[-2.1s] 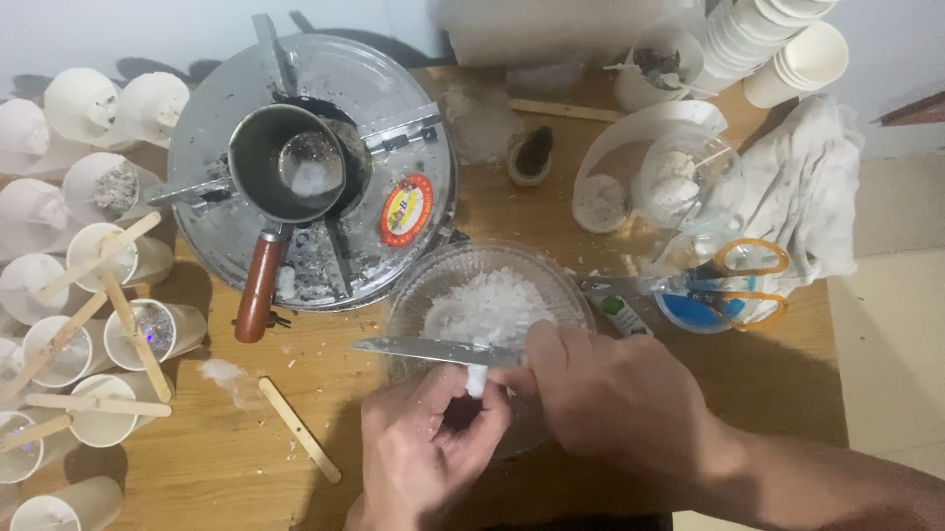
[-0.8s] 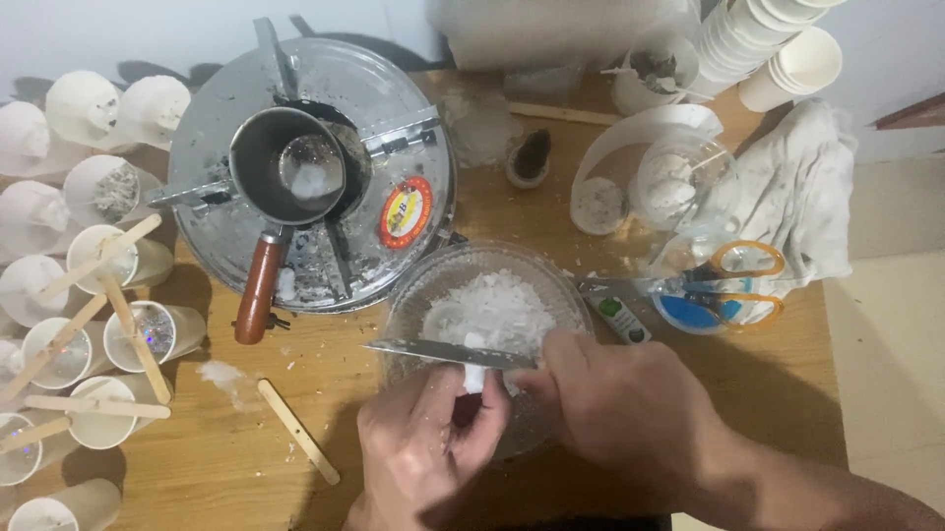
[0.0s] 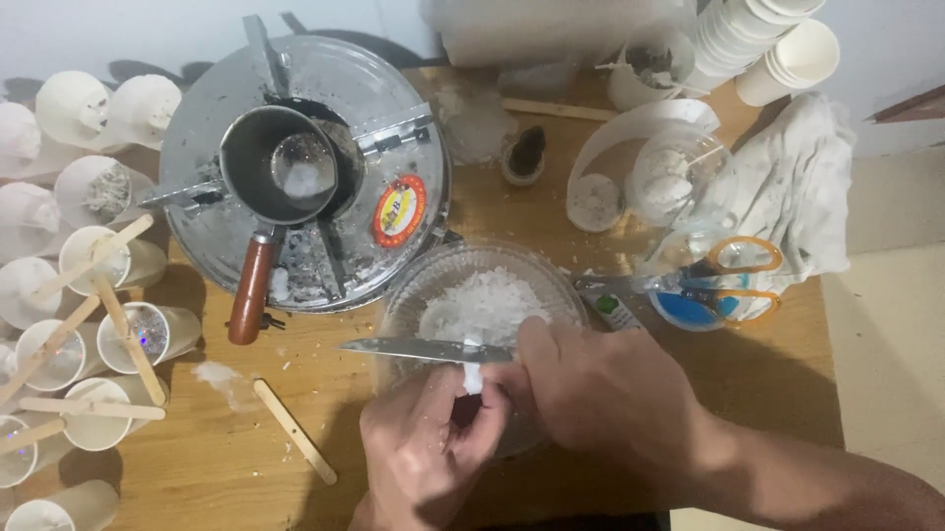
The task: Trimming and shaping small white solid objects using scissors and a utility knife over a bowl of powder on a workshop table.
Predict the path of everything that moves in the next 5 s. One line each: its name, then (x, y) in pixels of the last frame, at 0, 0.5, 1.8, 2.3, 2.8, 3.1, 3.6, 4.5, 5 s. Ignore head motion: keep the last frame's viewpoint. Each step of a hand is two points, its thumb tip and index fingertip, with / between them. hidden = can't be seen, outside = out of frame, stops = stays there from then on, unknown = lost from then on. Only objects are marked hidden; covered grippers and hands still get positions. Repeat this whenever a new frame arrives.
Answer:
knife with yellow handle: (487, 353) (491, 355) (532, 372) (494, 362) (528, 362) (534, 364) (514, 331) (540, 305) (521, 313)
white wax candle piece with wick: (472, 373) (475, 374) (483, 383) (488, 385) (471, 376) (472, 379) (527, 405) (479, 358) (473, 355)
left hand: (482, 375)/(464, 407) (483, 375)/(463, 399) (494, 385)/(481, 401) (500, 383)/(474, 419) (482, 373)/(461, 393) (485, 376)/(462, 409) (544, 417)/(528, 443) (458, 369)/(449, 347) (423, 405)/(468, 296)
right hand: (494, 372)/(547, 371) (501, 377)/(556, 380) (556, 390)/(598, 386) (510, 378)/(553, 377) (549, 376)/(589, 371) (560, 377)/(600, 373) (516, 354)/(563, 351) (496, 376)/(506, 360) (483, 372)/(494, 379)

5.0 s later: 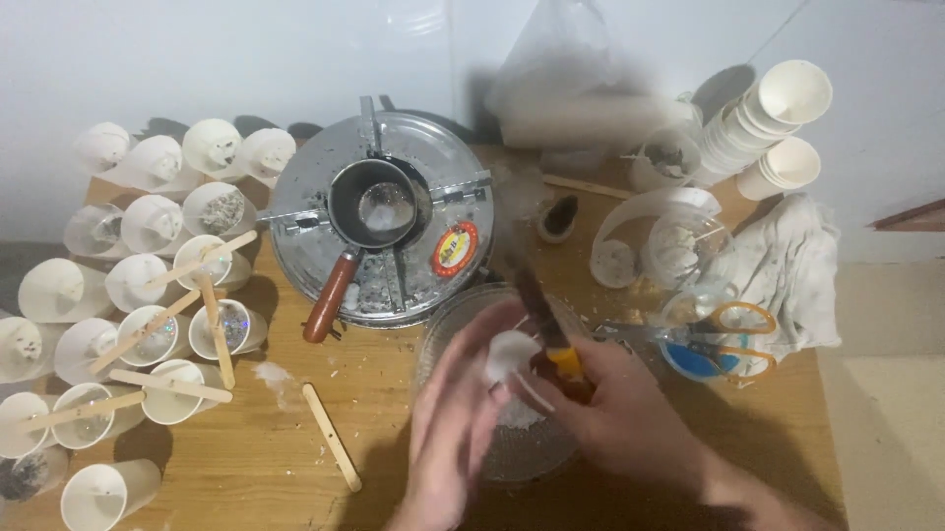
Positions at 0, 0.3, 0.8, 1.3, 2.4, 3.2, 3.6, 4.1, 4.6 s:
knife with yellow handle: (549, 333) (531, 345) (577, 323) (594, 327) (567, 381) (540, 384) (520, 372) (530, 369) (549, 406)
white wax candle piece with wick: (511, 355) (493, 351) (525, 353) (545, 342) (528, 359) (497, 373) (494, 383) (496, 382) (486, 376)
left hand: (480, 374)/(515, 304) (455, 308)/(519, 307) (494, 320)/(545, 270) (522, 355)/(524, 345) (507, 374)/(529, 379) (480, 383)/(489, 427) (481, 383)/(496, 433) (484, 379)/(501, 440) (475, 397)/(470, 446)
right hand: (514, 378)/(522, 388) (519, 391)/(511, 374) (541, 358)/(539, 350) (557, 351)/(568, 371) (589, 399)/(621, 403) (545, 402)/(592, 403) (522, 391)/(577, 395) (536, 385)/(584, 391) (567, 417)/(598, 424)

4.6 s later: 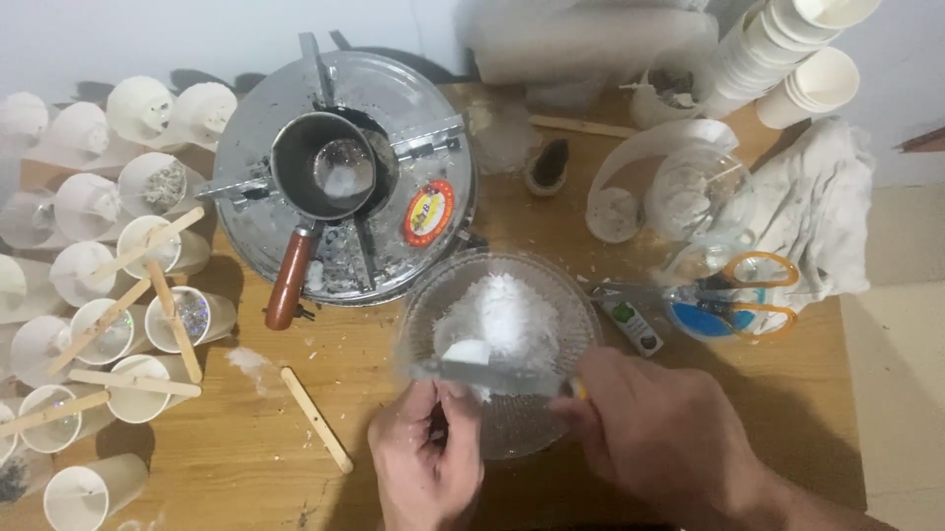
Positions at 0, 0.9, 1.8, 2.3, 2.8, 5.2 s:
knife with yellow handle: (540, 385) (524, 361) (528, 361) (518, 364) (545, 318) (576, 362)
white wax candle piece with wick: (468, 358) (481, 356) (466, 354) (468, 365) (489, 360) (411, 372)
left hand: (455, 384)/(454, 435) (462, 375)/(489, 419) (438, 367)/(478, 426) (454, 380)/(456, 435) (470, 382)/(465, 376) (398, 392)/(426, 392)
right hand: (560, 398)/(595, 401) (535, 385)/(584, 383) (537, 383)/(578, 380) (537, 375)/(564, 397) (516, 364)/(522, 352) (922, 387)/(859, 373)

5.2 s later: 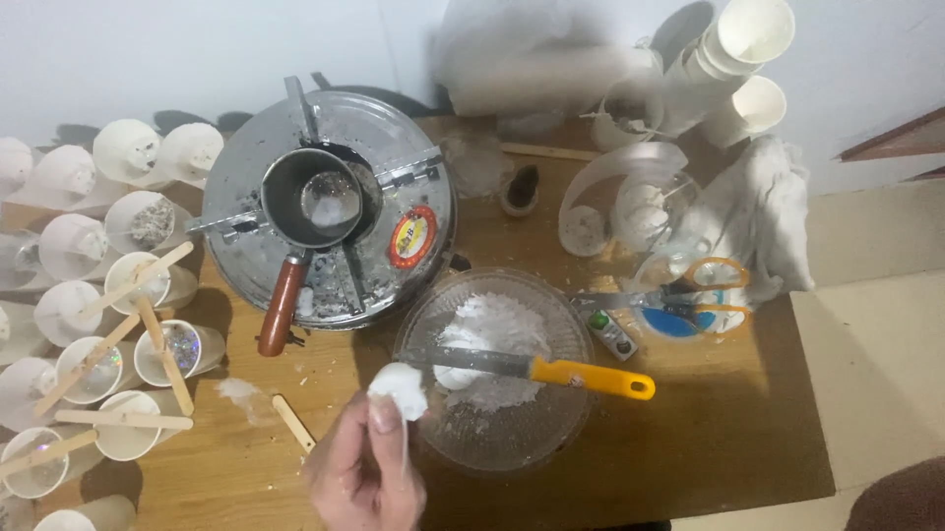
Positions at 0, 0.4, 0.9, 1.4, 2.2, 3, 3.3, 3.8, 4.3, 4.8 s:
knife with yellow handle: (532, 369) (532, 369) (532, 369) (532, 369) (532, 369) (532, 369) (532, 369) (540, 381) (671, 364) (694, 366)
white wax candle piece with wick: (399, 391) (468, 383) (509, 366) (518, 357) (550, 385) (513, 350) (500, 346) (481, 329) (478, 376) (484, 381)
left hand: (387, 410)/(413, 409) (453, 404)/(451, 388) (493, 391)/(488, 363) (504, 389)/(496, 338) (513, 422)/(482, 352) (513, 391)/(520, 336) (498, 378)/(486, 330) (490, 351)/(472, 313) (485, 355)/(473, 355) (480, 349)/(460, 376)
right hand: (837, 370)/(791, 362) (572, 384)/(569, 373) (519, 377)/(516, 350) (542, 365)/(536, 336) (567, 370)/(589, 386) (525, 320)/(553, 334) (538, 351)/(538, 334) (545, 390)/(573, 376) (695, 384)/(686, 354) (726, 387)/(734, 360)

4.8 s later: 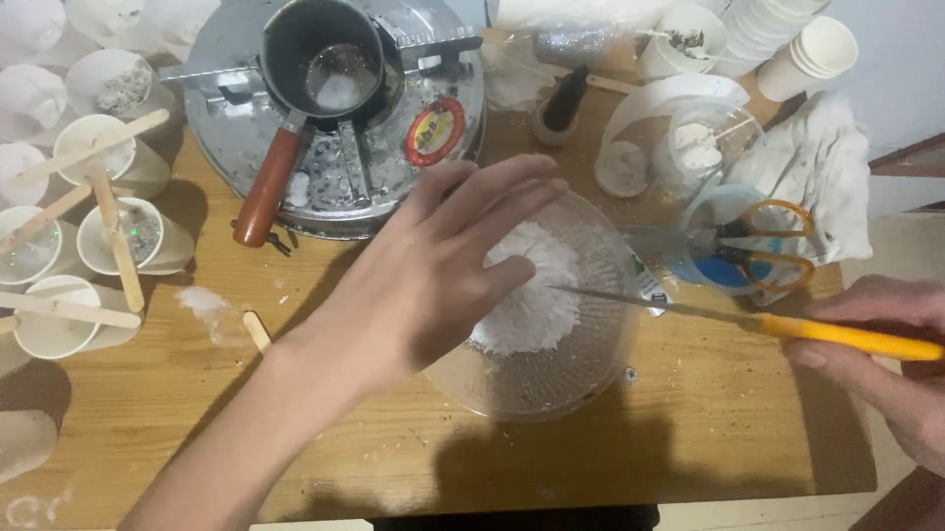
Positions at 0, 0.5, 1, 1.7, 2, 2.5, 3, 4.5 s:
knife with yellow handle: (753, 322) (747, 276) (698, 332) (641, 272) (643, 279) (622, 286) (587, 299) (570, 298)
white wax candle piece with wick: (520, 295) (520, 320) (515, 321) (517, 314) (525, 325) (521, 325) stops
left hand: (520, 253)/(493, 281) (526, 360)/(502, 307) (520, 291)/(507, 309) (520, 306)/(468, 336) (529, 325)/(480, 348) (525, 325)/(478, 346) (519, 328)/(448, 351) (518, 322)/(460, 346)
right hand: (789, 348)/(800, 318) (851, 296)/(871, 278) (788, 324)/(813, 343) (748, 192)/(817, 204) (748, 206)/(820, 233) (736, 190)/(780, 255) (680, 210)/(726, 238) (613, 225)/(678, 288)

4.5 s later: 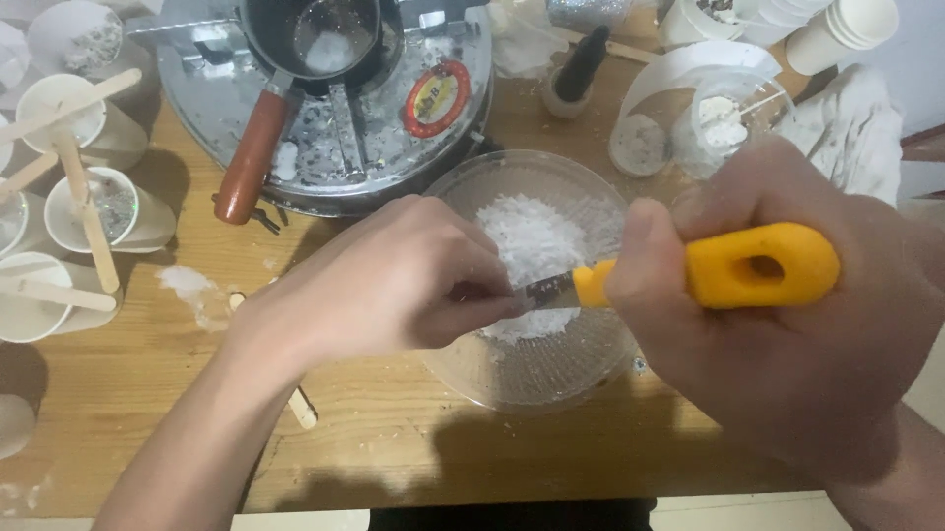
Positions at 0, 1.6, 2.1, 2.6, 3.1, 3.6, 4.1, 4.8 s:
knife with yellow handle: (588, 286) hidden hidden (582, 340) stops
white wax candle piece with wick: (527, 310) (510, 301) (520, 268) (534, 224) (540, 225) (585, 276) (594, 270) (585, 245)
left hand: (529, 311)/(465, 336) (517, 304)/(454, 334) (527, 258)/(510, 277) (529, 201)/(532, 236) (520, 178)/(532, 215) (582, 287)/(580, 168) (597, 288)/(617, 233) (590, 278)/(598, 193)

